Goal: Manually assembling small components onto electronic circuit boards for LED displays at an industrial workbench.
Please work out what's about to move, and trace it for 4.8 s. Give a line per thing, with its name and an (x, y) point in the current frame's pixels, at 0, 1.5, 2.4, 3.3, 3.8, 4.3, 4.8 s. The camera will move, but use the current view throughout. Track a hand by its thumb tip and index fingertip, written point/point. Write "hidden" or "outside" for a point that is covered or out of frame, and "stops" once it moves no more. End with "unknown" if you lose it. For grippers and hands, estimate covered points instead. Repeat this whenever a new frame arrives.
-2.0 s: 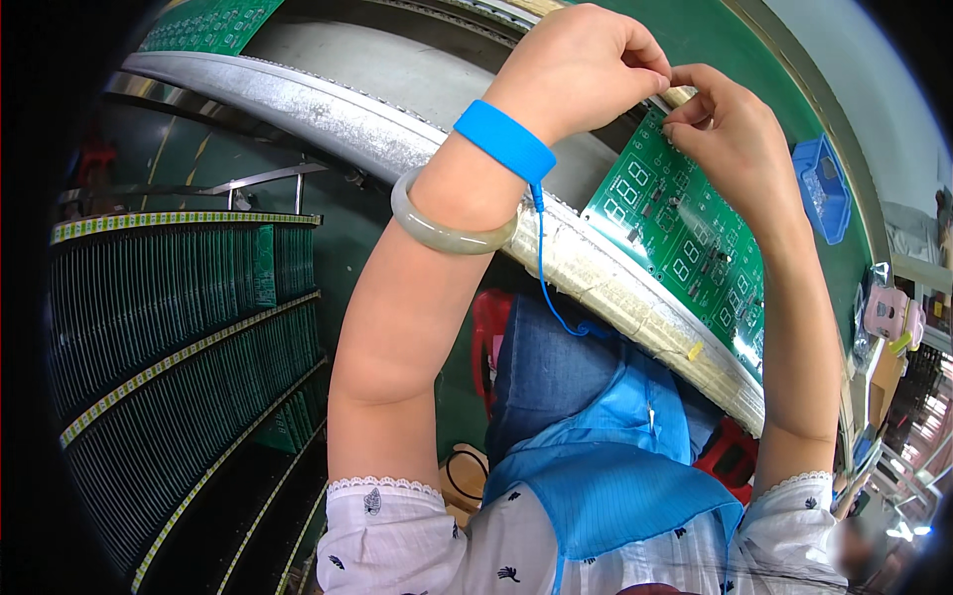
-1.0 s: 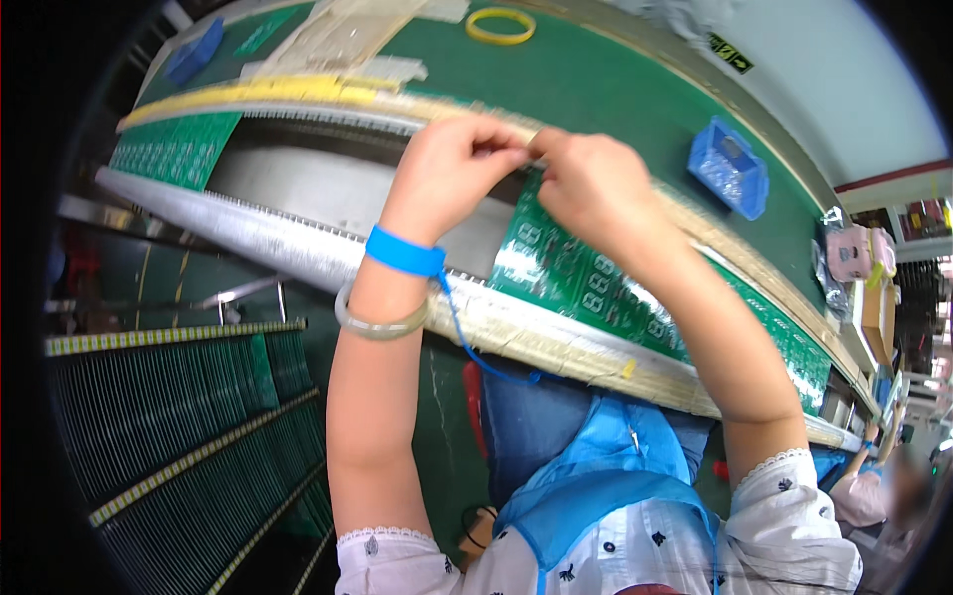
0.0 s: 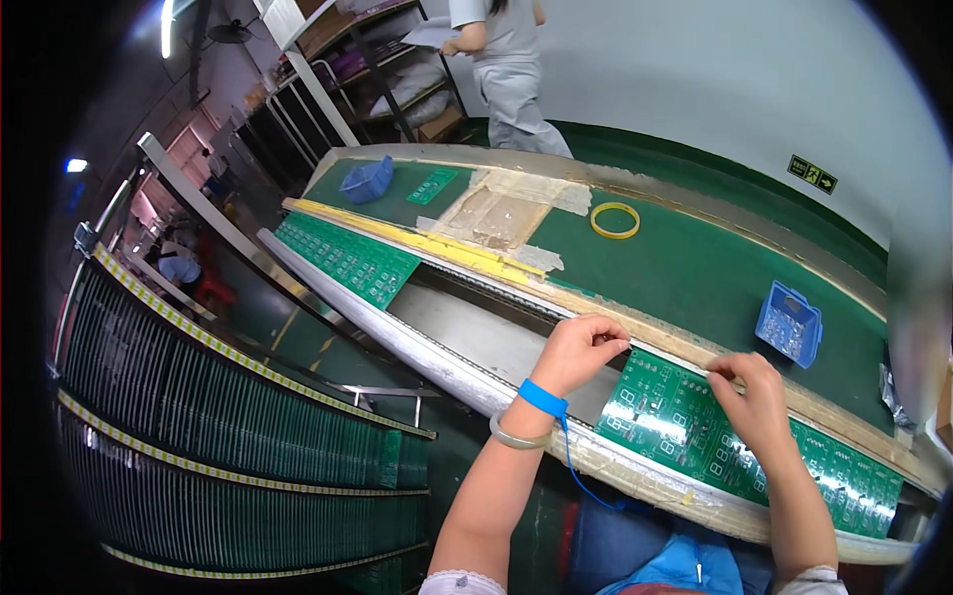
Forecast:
left hand: (623, 343)/(623, 336) (618, 349)/(618, 342) (694, 316)/(691, 312) (811, 331)/(805, 323) (809, 319)/(806, 310) (844, 327)/(845, 315) (884, 484)/(888, 474)
right hand: (714, 378)/(715, 372) (754, 393)/(754, 384) (807, 320)/(802, 306) (827, 347)/(825, 330) (812, 345)/(811, 331) (875, 353)/(870, 350) (903, 470)/(904, 457)

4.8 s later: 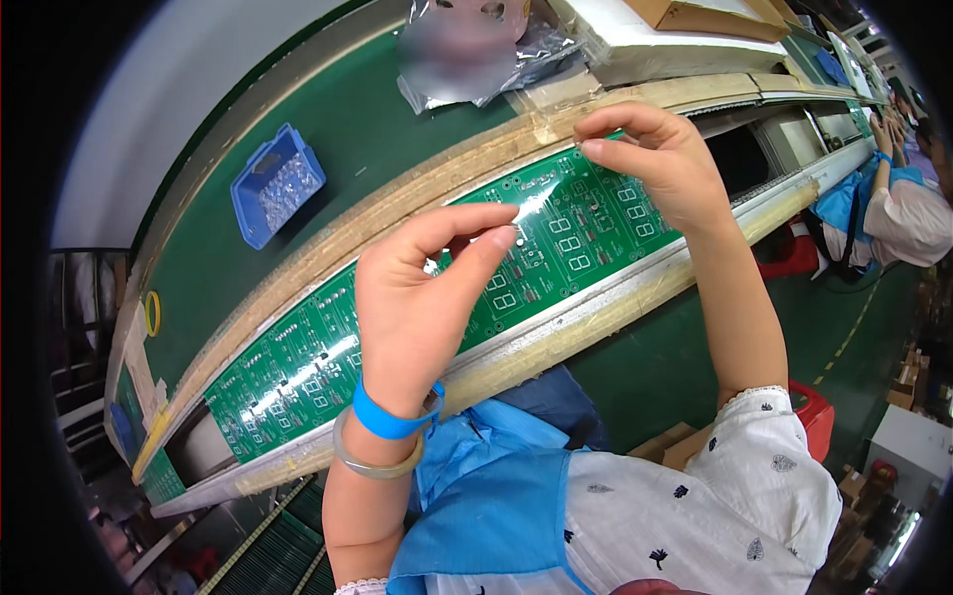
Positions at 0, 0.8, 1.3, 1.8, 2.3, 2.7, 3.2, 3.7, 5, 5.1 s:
small clear LED: (578, 144) (587, 168) (608, 154) (601, 165) (597, 169) hidden hidden hidden hidden hidden
small clear LED: (517, 223) (542, 237) (535, 236) (544, 233) (563, 215) (588, 197) (605, 181) (601, 180) hidden hidden
left hand: (505, 237)/(505, 211) (531, 246)/(530, 233) (525, 243)/(524, 229) (531, 241)/(531, 228) (549, 225)/(549, 212) (576, 204)/(575, 192) (595, 183)/(595, 182) (588, 181)/(592, 180) (291, 192)/(288, 182) (291, 190)/(289, 182)
right hand: (588, 148)/(573, 128) (602, 168)/(599, 160) (621, 154)/(617, 144) (614, 163)/(611, 156) (611, 168)/(605, 161) (633, 149)/(631, 136) (652, 147)/(649, 134) (663, 144)/(666, 133) (294, 161)/(294, 152) (289, 166)/(291, 156)

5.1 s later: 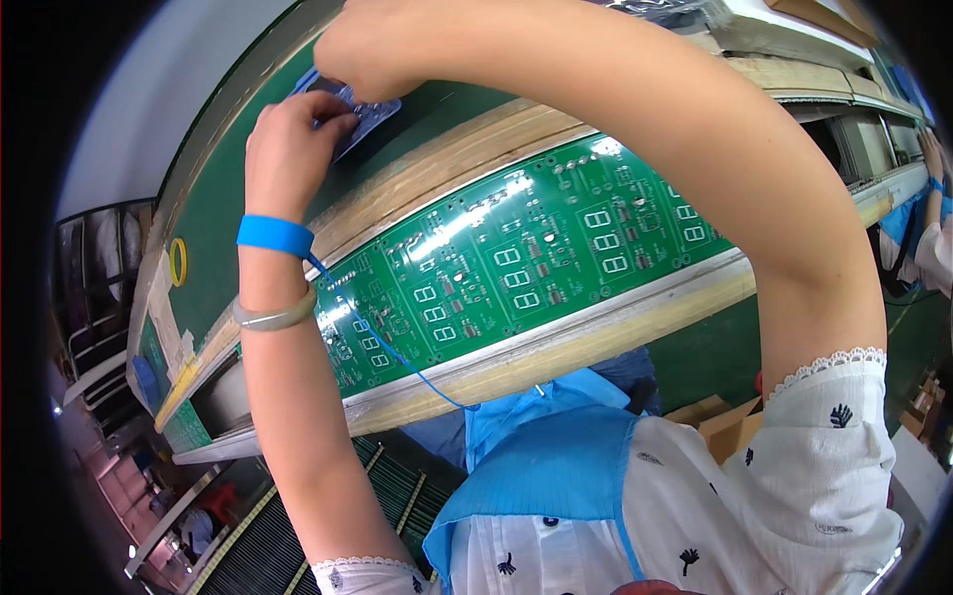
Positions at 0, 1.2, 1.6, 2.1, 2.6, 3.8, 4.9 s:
small clear LED: hidden hidden (535, 73) (661, 138) (640, 143) hidden hidden
small clear LED: hidden hidden (398, 100) (600, 192) (622, 194) (649, 162) (649, 162)
left hand: (341, 123)/(338, 114) (334, 112)/(326, 105) (386, 112)/(390, 90) (582, 212)/(589, 184) (611, 207)/(609, 186) (633, 173)/(636, 151) (631, 169)/(636, 148)
right hand: (344, 93)/(344, 82) (343, 60)/(348, 58) (558, 71)/(535, 60) (681, 138)/(666, 123) (658, 148)/(641, 128) (683, 146)/(666, 118) (742, 114)/(742, 78)

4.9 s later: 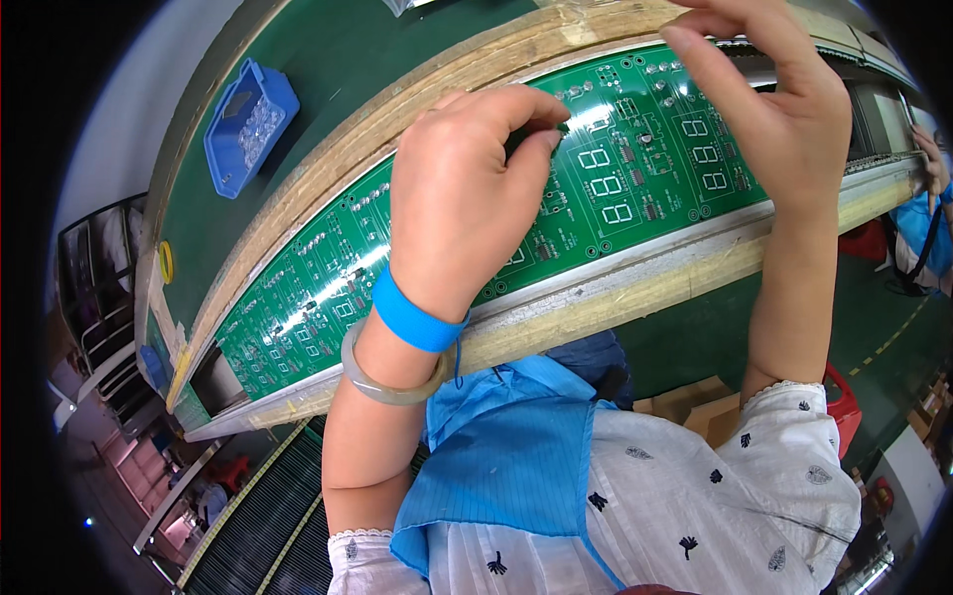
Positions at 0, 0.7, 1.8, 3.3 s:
row of green circuit board panels: (447, 231) (447, 231) (433, 199) (497, 111)
left hand: (540, 139)/(545, 112) (552, 139)/(557, 107) (262, 377)/(264, 371) (303, 370)/(301, 319)
right hand: (675, 50)/outside (703, 40)/outside (602, 287)/(604, 214) (467, 242)/(498, 216)

